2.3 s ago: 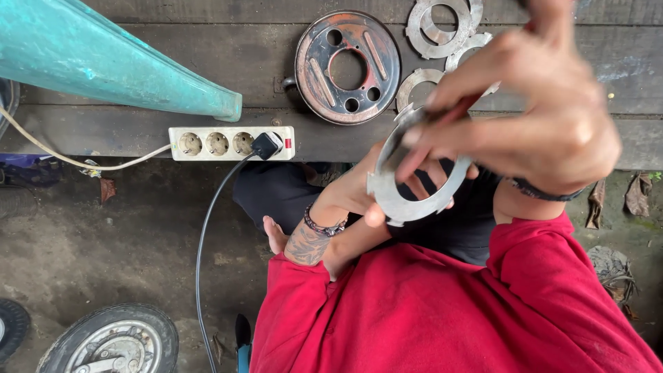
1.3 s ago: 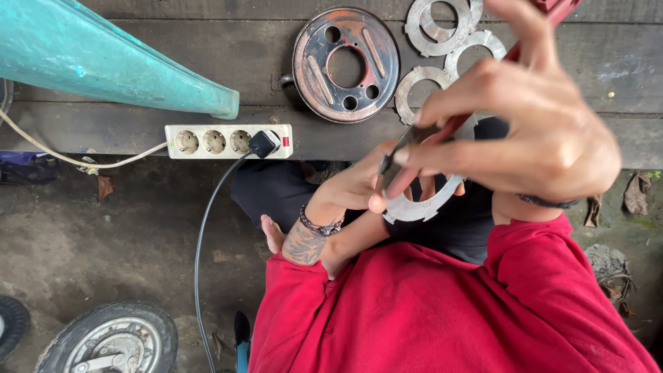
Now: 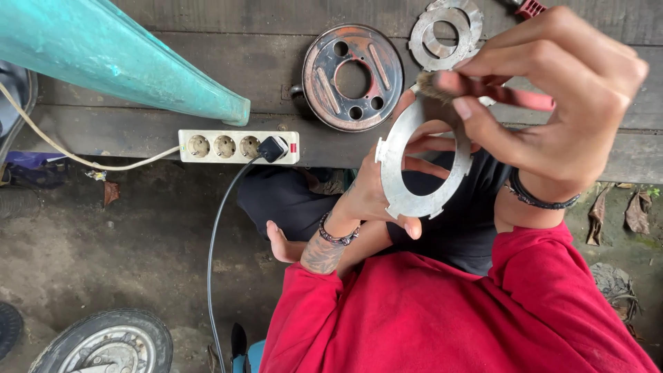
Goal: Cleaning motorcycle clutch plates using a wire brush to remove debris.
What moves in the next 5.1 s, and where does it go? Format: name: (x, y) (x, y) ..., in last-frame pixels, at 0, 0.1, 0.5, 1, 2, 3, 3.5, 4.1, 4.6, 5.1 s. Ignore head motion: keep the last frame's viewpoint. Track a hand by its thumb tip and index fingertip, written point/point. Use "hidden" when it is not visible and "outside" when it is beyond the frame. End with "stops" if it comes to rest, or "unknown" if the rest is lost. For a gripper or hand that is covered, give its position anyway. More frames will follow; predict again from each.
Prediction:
silver tabbed clutch plate: (425, 157) (427, 158) (435, 169) (428, 166) (424, 164) (425, 144) (396, 129) (438, 163) (410, 194) (441, 187)
small red-handled wire brush: (495, 94) (489, 94) (486, 81) (464, 119) (463, 83) (459, 89) (423, 154) (486, 215) (480, 240) (482, 231)
left hand: (417, 241)/(415, 100) (421, 238)/(430, 116) (418, 258)/(457, 167) (416, 251)/(441, 155) (411, 249)/(447, 132) (449, 223)/(417, 109) (452, 193)/(419, 113) (449, 236)/(405, 102) (385, 245)/(388, 139) (390, 188)/(422, 154)
right hand: (454, 91)/(471, 63) (448, 98)/(461, 71) (458, 93)/(474, 83) (448, 121)/(454, 110) (439, 87)/(439, 97) (422, 163)/(413, 156) (401, 161)/(398, 140) (476, 198)/(493, 171) (484, 216)/(495, 201) (479, 216)/(495, 201)

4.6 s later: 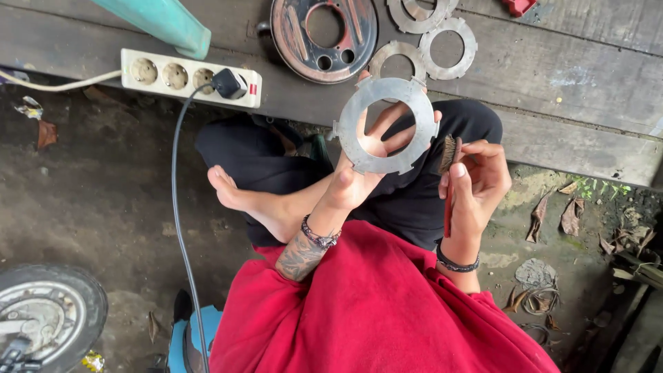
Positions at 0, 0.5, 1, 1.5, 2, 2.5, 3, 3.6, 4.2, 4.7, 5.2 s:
silver tabbed clutch plate: (385, 126) (418, 138) (425, 133) (414, 131) (442, 138) (423, 137) (427, 142) (427, 143) (425, 141) (424, 147) (401, 127)
small red-handled wire brush: (451, 186) (453, 186) (457, 168) (445, 179) (490, 158) (474, 150) (480, 152) (480, 152) (478, 150) (485, 135) (461, 84)
left hand: (355, 171)/(369, 74) (367, 135)/(402, 104) (371, 126)/(417, 101) (364, 144)/(413, 87) (279, 154)/(242, 158) (368, 170)/(358, 141) (408, 308)/(415, 292) (375, 257)/(376, 243) (405, 188)/(420, 176) (388, 167)/(446, 103) (358, 130)/(426, 93)
right hand: (457, 162)/(468, 148) (452, 170)/(469, 156) (457, 152)/(470, 159) (441, 168)/(457, 147) (468, 155)/(471, 154) (450, 149)/(456, 158) (456, 155)/(460, 166) (458, 154)/(462, 165) (455, 151)/(458, 161) (456, 143)/(471, 149) (469, 92)/(457, 81)

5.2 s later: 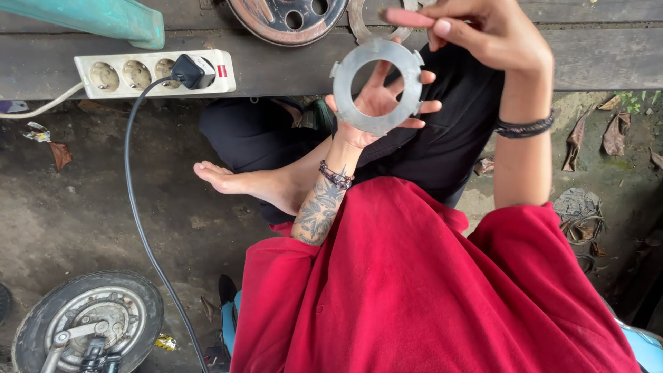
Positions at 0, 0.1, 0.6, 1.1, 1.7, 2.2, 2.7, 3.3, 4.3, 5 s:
small red-handled wire brush: (430, 21) (439, 11) (416, 31) (427, 19) (432, 12) (423, 26) (426, 15) (423, 30) (431, 4) (433, 14)
left hand: (330, 100)/(397, 42) (325, 101)/(388, 41) (339, 105)/(400, 54) (332, 91)/(400, 57) (337, 96)/(407, 60) (329, 90)/(397, 57) (331, 93)/(400, 59) (340, 89)/(407, 49) (337, 81)/(408, 58) (337, 86)/(412, 63)
right hand: (440, 28)/(425, 18) (436, 21)/(428, 13) (386, 37)/(420, 24) (375, 38)/(414, 26) (382, 37)/(423, 14) (375, 54)/(416, 30) (376, 38)/(424, 22) (379, 49)/(419, 29) (384, 19)/(426, 3) (388, 31)/(427, 17)

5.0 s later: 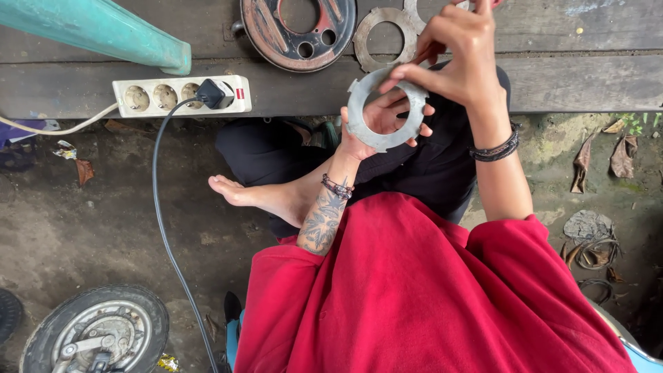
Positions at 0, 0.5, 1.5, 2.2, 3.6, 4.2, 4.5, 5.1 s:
small red-handled wire brush: (430, 50) (438, 40) (424, 62) (437, 42) (425, 88) (434, 132) (434, 115) (432, 138)
left hand: (344, 110)/(412, 91) (345, 109)/(413, 90) (351, 119)/(412, 83) (348, 116)/(409, 90) (354, 128)/(407, 85) (364, 140)/(397, 65) (356, 143)/(400, 66) (357, 135)/(391, 54)
right hand: (390, 63)/(424, 52) (403, 45)/(437, 39) (384, 74)/(416, 64) (394, 58)/(421, 55) (382, 82)/(411, 83) (436, 138)/(430, 110) (437, 119)/(426, 90) (432, 140)/(424, 115)

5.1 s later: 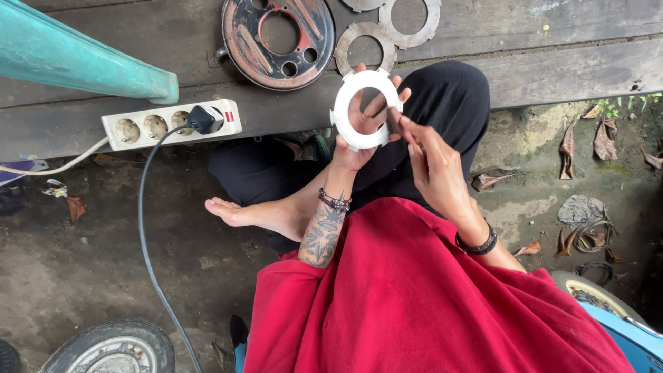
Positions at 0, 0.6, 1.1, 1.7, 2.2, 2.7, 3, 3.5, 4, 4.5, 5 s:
small red-handled wire brush: (411, 143) (408, 150) (392, 164) (395, 171) (400, 162) (407, 153) (415, 145) (430, 126) (415, 115) (424, 110) (400, 95)
left hand: (338, 146)/(364, 65) (345, 144)/(364, 72) (342, 143)/(361, 73) (340, 138)/(360, 75) (337, 139)/(360, 80) (338, 135)/(362, 80) (336, 133)/(362, 82) (334, 130)/(363, 81) (332, 129)/(364, 83) (331, 126)/(365, 82) (325, 123)/(364, 74)
right hand: (411, 144)/(401, 122) (411, 159)/(398, 130) (398, 166)/(380, 147) (398, 171)/(395, 168) (407, 162)/(405, 159) (415, 156)/(410, 152) (422, 147)/(418, 143) (440, 137)/(434, 115) (425, 126)/(410, 100) (432, 125)/(416, 98) (420, 106)/(400, 81)

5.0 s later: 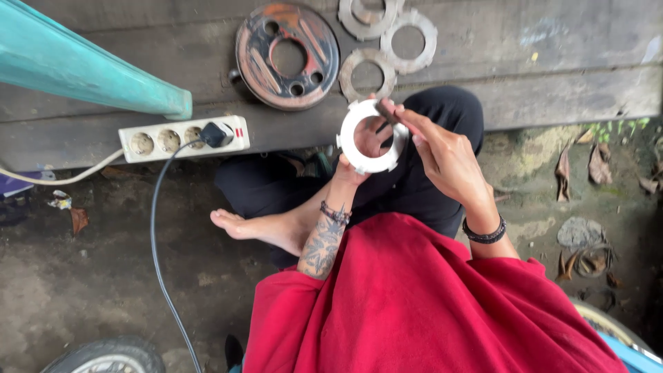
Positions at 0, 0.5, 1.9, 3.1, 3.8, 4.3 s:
silver tabbed clutch plate: (373, 136) (364, 150) (384, 148) (377, 155) (386, 156) (377, 158)
small red-handled wire brush: (402, 122) (399, 103) (397, 125) (410, 116) (402, 132) (409, 122)
left hand: (332, 147)/(368, 106) (325, 169)/(368, 120) (347, 152)/(390, 124) (336, 163)/(389, 130) (360, 180)/(390, 125) (337, 167)/(396, 132)
right hand: (420, 133)/(401, 110) (382, 109)/(401, 109) (370, 138)/(394, 124) (370, 136)/(400, 124) (371, 147)/(395, 137) (378, 140)/(399, 125)

